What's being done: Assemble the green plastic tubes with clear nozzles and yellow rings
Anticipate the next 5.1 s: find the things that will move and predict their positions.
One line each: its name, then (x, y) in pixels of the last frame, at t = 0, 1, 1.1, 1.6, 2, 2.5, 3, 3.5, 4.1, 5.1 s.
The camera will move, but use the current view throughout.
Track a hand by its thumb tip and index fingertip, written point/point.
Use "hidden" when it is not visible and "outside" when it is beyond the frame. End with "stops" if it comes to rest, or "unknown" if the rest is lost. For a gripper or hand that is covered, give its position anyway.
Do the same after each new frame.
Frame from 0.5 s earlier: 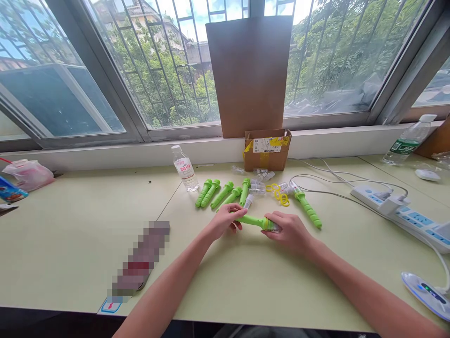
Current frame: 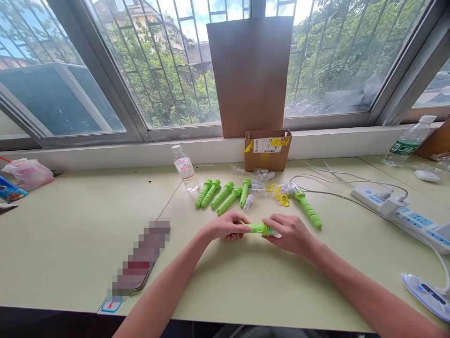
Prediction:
left hand: (253, 230)/(253, 233) (255, 234)/(247, 235) (255, 234)/(248, 234) (257, 232)/(245, 234) (258, 234)/(248, 235) (248, 237)/(242, 238) (245, 230)/(245, 230) (246, 230)/(244, 232) (245, 228)/(244, 229) (243, 223)/(243, 224)
right hand: (266, 232)/(264, 226) (267, 234)/(264, 225) (268, 235)/(266, 226) (266, 230)/(263, 221) (269, 237)/(270, 229) (271, 225)/(265, 223) (271, 235)/(274, 236) (272, 220)/(266, 221) (280, 231)/(273, 230) (280, 229)/(273, 227)

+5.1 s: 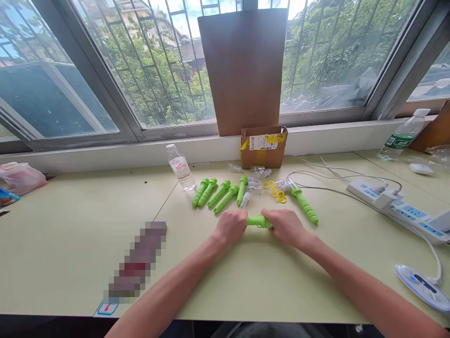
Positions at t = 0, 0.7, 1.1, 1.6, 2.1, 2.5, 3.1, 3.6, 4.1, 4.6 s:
green plastic tube: (251, 221) (248, 225) (254, 222) (251, 227) (253, 220) (252, 227) (254, 222) (254, 220) (248, 214) (284, 208)
clear plastic nozzle: hidden hidden hidden hidden hidden hidden hidden hidden (276, 200) (298, 179)
left hand: (240, 221)/(241, 222) (242, 230)/(240, 233) (240, 220)/(242, 222) (249, 240)/(243, 241) (243, 223)/(244, 225) (251, 237)/(246, 238) (249, 225)/(247, 227) (247, 223)/(246, 222) (250, 213)/(246, 207) (273, 245)/(274, 221)
right hand: (277, 226)/(271, 224) (272, 218)/(267, 220) (277, 224)/(275, 225) (271, 210)/(270, 215) (276, 215)/(273, 218) (269, 210)/(268, 214) (279, 215)/(273, 217) (278, 218)/(273, 219) (271, 206)/(286, 186) (282, 197)/(274, 205)

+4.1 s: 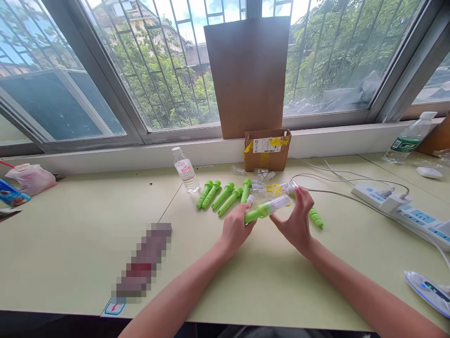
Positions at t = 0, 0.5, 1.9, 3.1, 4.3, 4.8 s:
green plastic tube: (252, 216) (288, 210) (313, 200) (322, 210) stops
clear plastic nozzle: (279, 203) (302, 181) (302, 186) stops
green plastic tube: (245, 192) (245, 192) (245, 192) (245, 192) (241, 196) (238, 202)
green plastic tube: (230, 201) (230, 201) (230, 201) (230, 201) (227, 200) (220, 203)
left hand: (253, 216)/(249, 209) (277, 248)/(278, 224) (272, 246)/(270, 229) (257, 225)/(258, 212) (251, 216)/(243, 208) (242, 217)/(242, 213)
right hand: (274, 208)/(290, 188) (285, 200)/(278, 208) (313, 198)/(314, 193) (289, 204)/(285, 199) (279, 209)/(280, 210) (282, 206)/(279, 205)

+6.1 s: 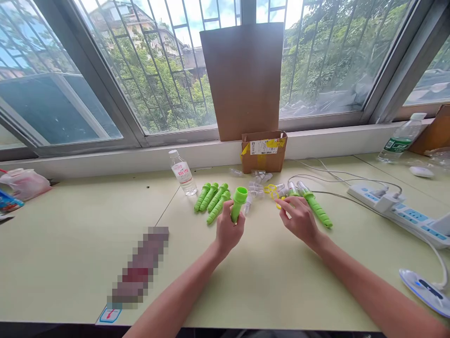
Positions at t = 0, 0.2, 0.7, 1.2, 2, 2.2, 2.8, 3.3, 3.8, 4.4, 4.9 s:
green plastic tube: (238, 205) (245, 210) (252, 216) (254, 219) (257, 222) (257, 222) (256, 221) stops
yellow plastic ring: (278, 206) (279, 206) (280, 204) (278, 208) (273, 216) (273, 216) (272, 215) (269, 215) (270, 212) stops
left hand: (240, 213)/(237, 207) (244, 216)/(244, 213) (245, 223)/(247, 219) (247, 226)/(248, 222) (247, 229)/(250, 226) (247, 229)/(250, 226) stops
right hand: (285, 207)/(275, 202) (285, 207)/(275, 201) (284, 206)/(277, 200) (280, 207)/(275, 204) (275, 213)/(270, 211) (275, 213)/(269, 211) (274, 213)/(268, 212) (271, 217)/(266, 212) stops

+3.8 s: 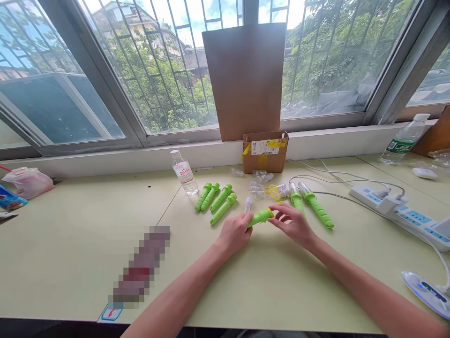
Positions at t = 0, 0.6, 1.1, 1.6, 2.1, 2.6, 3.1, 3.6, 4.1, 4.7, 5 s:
left hand: (247, 227)/(251, 221) (248, 227)/(252, 222) (248, 227)/(253, 223) (252, 229)/(256, 225) (266, 232)/(256, 229) (266, 227)/(263, 229) (262, 221)/(263, 225) (264, 224)/(262, 228) (259, 218)/(262, 229) (262, 220)/(261, 231) (260, 218)/(261, 234)
right hand: (270, 220)/(268, 210) (270, 218)/(269, 211) (271, 218)/(270, 213) (271, 218)/(273, 218) (272, 219)/(279, 218) stops

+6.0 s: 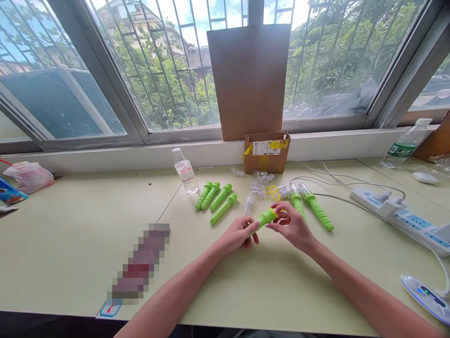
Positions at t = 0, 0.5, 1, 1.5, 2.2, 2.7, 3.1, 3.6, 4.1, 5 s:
left hand: (261, 222)/(257, 232) (262, 224)/(257, 230) (264, 226)/(258, 232) (260, 221)/(260, 232) (265, 231)/(257, 227) (265, 225)/(261, 232) (263, 222)/(261, 231) (259, 219)/(261, 232) (264, 224)/(258, 229) (260, 219)/(261, 229)

